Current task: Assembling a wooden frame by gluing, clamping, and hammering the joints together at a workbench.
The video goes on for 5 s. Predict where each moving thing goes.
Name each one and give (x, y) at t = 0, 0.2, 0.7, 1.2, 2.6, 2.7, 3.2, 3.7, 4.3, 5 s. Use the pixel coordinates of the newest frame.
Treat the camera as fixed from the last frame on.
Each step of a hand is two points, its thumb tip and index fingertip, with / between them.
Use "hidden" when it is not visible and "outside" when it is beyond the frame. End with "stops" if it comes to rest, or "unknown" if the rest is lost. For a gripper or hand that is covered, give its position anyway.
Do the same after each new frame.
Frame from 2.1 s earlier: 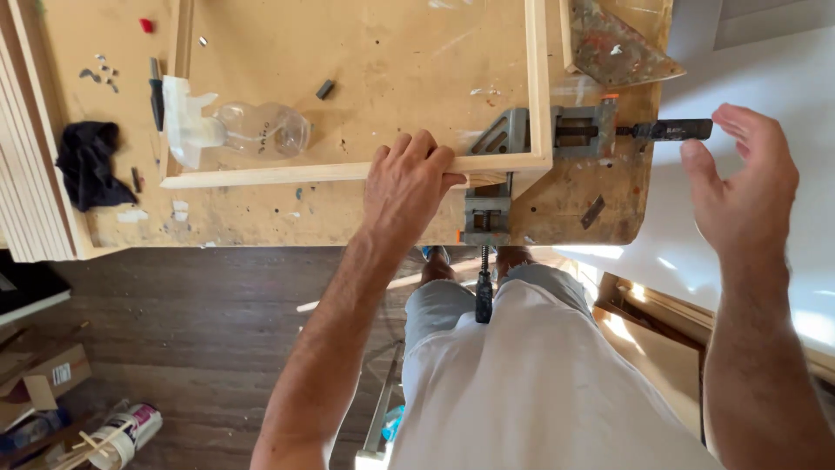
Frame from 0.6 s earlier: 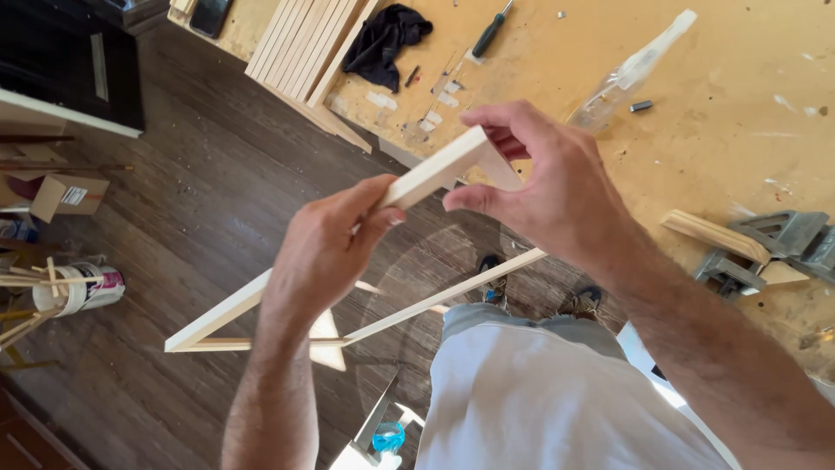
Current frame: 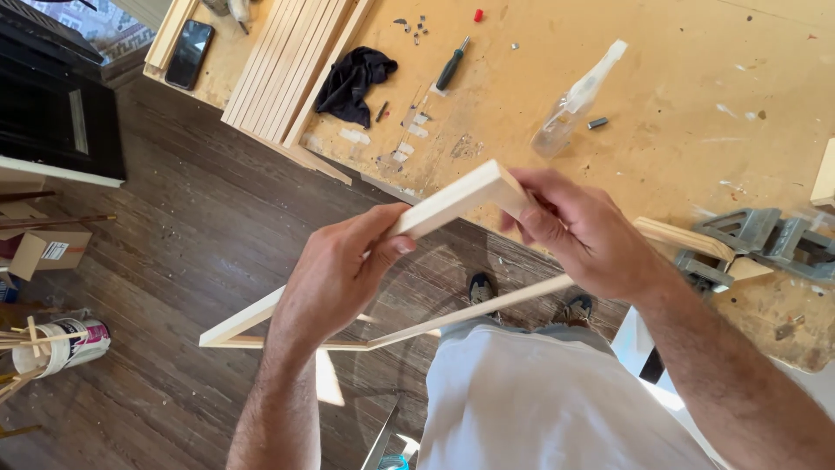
rectangular wooden frame: (398, 274) (414, 268) (413, 273) (597, 131) (501, 105) (507, 110) (544, 135) (539, 132) stops
black cloth: (352, 84) (352, 84) (352, 84) (352, 84) (352, 84) (352, 84) (352, 84) (371, 58) (484, 276) (556, 272)
left hand: (409, 235)/(410, 219) (465, 236)/(441, 197) (395, 257)/(429, 231) (602, 307)/(563, 245) (386, 94)/(373, 83) (389, 96)/(375, 88) (431, 141)/(420, 129) (360, 49)/(365, 40) (494, 257)/(495, 249) (521, 239)/(532, 239)
right hand: (525, 213)/(498, 181) (520, 220)/(499, 192) (493, 257)/(478, 225) (769, 255)/(744, 262) (488, 251)/(500, 254) (470, 253)/(487, 247) (561, 258)/(580, 255) (525, 274)/(532, 266) (485, 279)/(501, 276) (563, 287)/(567, 264)

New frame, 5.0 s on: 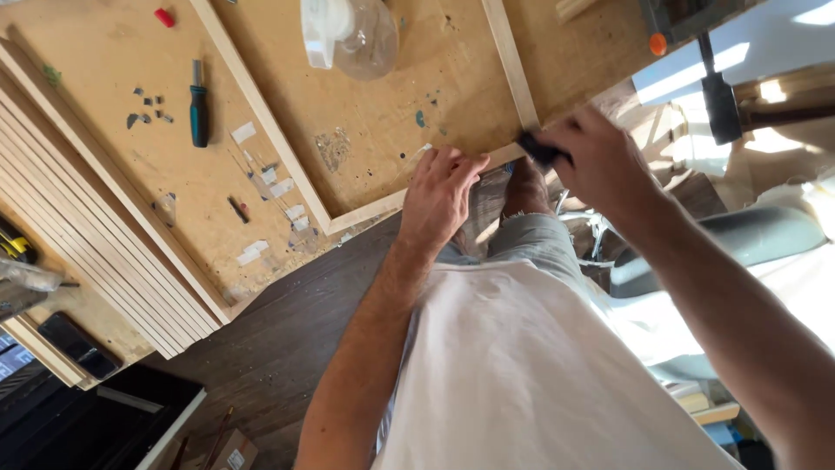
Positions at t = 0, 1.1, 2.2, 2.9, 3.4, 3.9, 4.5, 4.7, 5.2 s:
rectangular wooden frame: (365, 72) (375, 76) (365, 99) (317, 124) (172, 158) (172, 158) (172, 158) outside outside
black cloth: (539, 149) (591, 242) (488, 178) (532, 161) (532, 173) (543, 154) outside outside outside
left hand: (477, 168)/(486, 158) (529, 149)/(532, 132) (421, 186)/(408, 199) (419, 190)/(408, 196) (310, 219)/(312, 226) (288, 230)/(299, 258) (303, 217)/(273, 198) (317, 189)/(279, 180) (304, 176)/(283, 172)
right hand: (559, 155)/(540, 134) (589, 252)/(583, 226) (506, 185)/(489, 161) (546, 166)/(539, 138) (532, 173)/(528, 156) (533, 143)/(539, 118) outside outside outside

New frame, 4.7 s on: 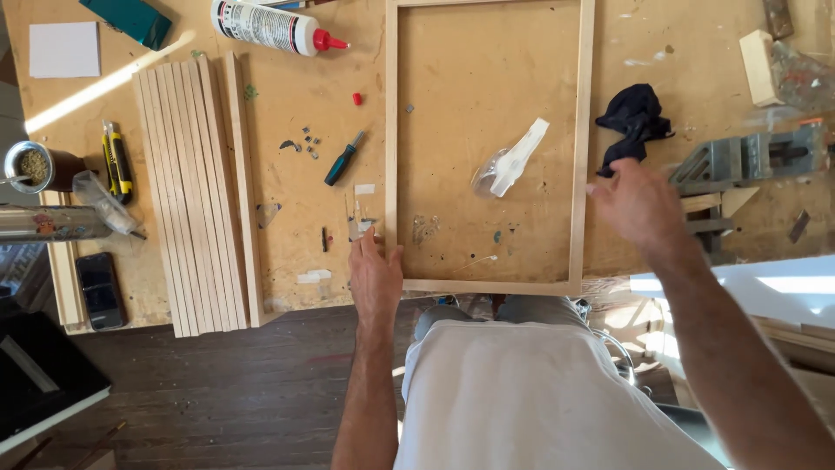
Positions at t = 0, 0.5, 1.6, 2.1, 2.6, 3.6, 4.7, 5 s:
rectangular wooden frame: (487, 144) (499, 137) outside outside outside outside outside outside
left hand: (398, 250)/(371, 230) (401, 237)/(383, 227) outside outside outside outside outside outside
right hand: (587, 185)/(611, 167) (576, 164)/(600, 156) (273, 366)/(270, 365) (112, 430)/(125, 431) outside outside outside outside

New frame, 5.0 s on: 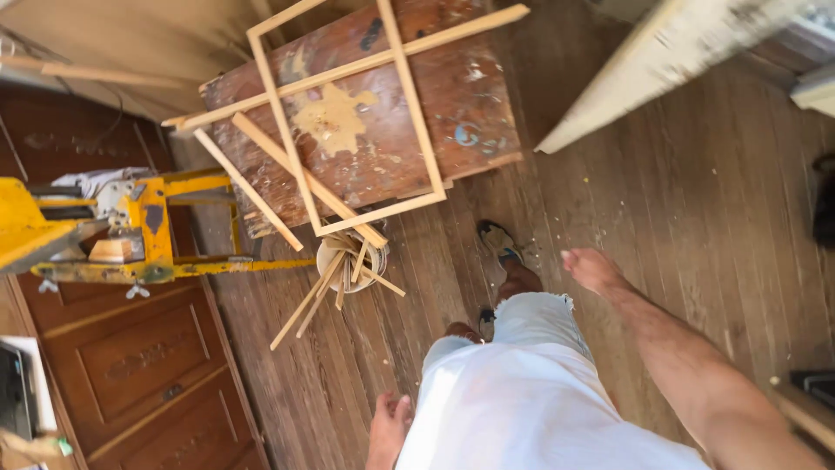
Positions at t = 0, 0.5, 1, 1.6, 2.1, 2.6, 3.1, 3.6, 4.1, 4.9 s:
left hand: (404, 397)/(394, 394) (401, 371)/(392, 365) (507, 427)/(513, 411) outside outside outside outside outside outside outside
right hand: (565, 250)/(568, 273) outside outside outside outside outside outside outside outside outside

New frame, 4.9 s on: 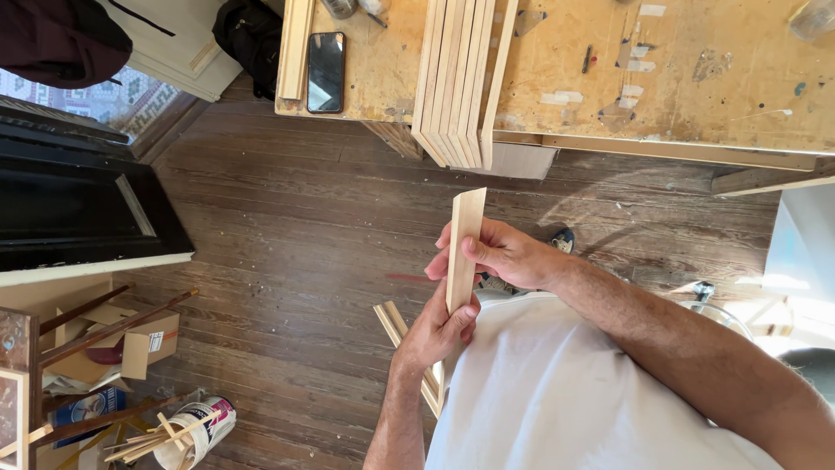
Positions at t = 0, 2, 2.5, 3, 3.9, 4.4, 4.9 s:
bundle of L-shaped wooden frame pieces: (458, 287) (452, 161) (434, 185) (500, 193) (569, 210) (567, 222) (565, 222)
left hand: (480, 303)/(480, 297) (542, 125)/(515, 121) (536, 150)/(509, 131) (618, 145)/(591, 134) (704, 152)/(666, 140) (701, 163)/(663, 148) (697, 166)/(659, 149)

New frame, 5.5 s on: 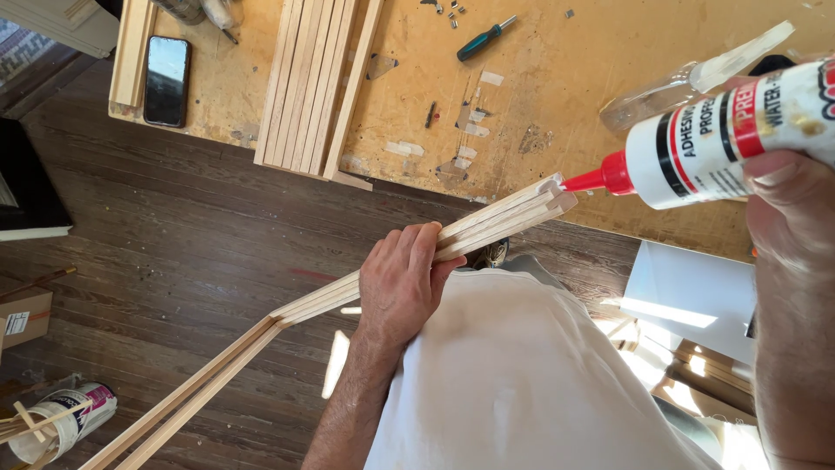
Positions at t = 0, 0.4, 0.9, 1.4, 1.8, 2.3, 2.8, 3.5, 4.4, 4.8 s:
bundle of L-shaped wooden frame pieces: (338, 294) (338, 294) (337, 291) (338, 288) (338, 285) (339, 283) (338, 283) (341, 285) (350, 294) (335, 331)
white glue bottle with red nozzle: (731, 141) (725, 142) (720, 131) (725, 141) (727, 144) (716, 150) (720, 151) (737, 158) (769, 154) (544, 150)
left hand: (461, 254)/(438, 230) (460, 256)/(436, 232) (456, 254)/(433, 230) (459, 252)/(436, 227) (458, 249)/(434, 224) (459, 248)/(435, 224) (460, 248)/(436, 225) (460, 250)/(436, 228) (467, 259)/(441, 230) (413, 266)/(386, 247)
right hand: (764, 159)/(761, 80) (756, 160)/(779, 70) (755, 156)/(781, 59) (767, 170)/(756, 86) (770, 171)/(762, 90) (750, 181)/(775, 85) (761, 186)/(783, 85) (776, 187)/(777, 98) (802, 180)/(784, 107) (561, 121)/(526, 138)

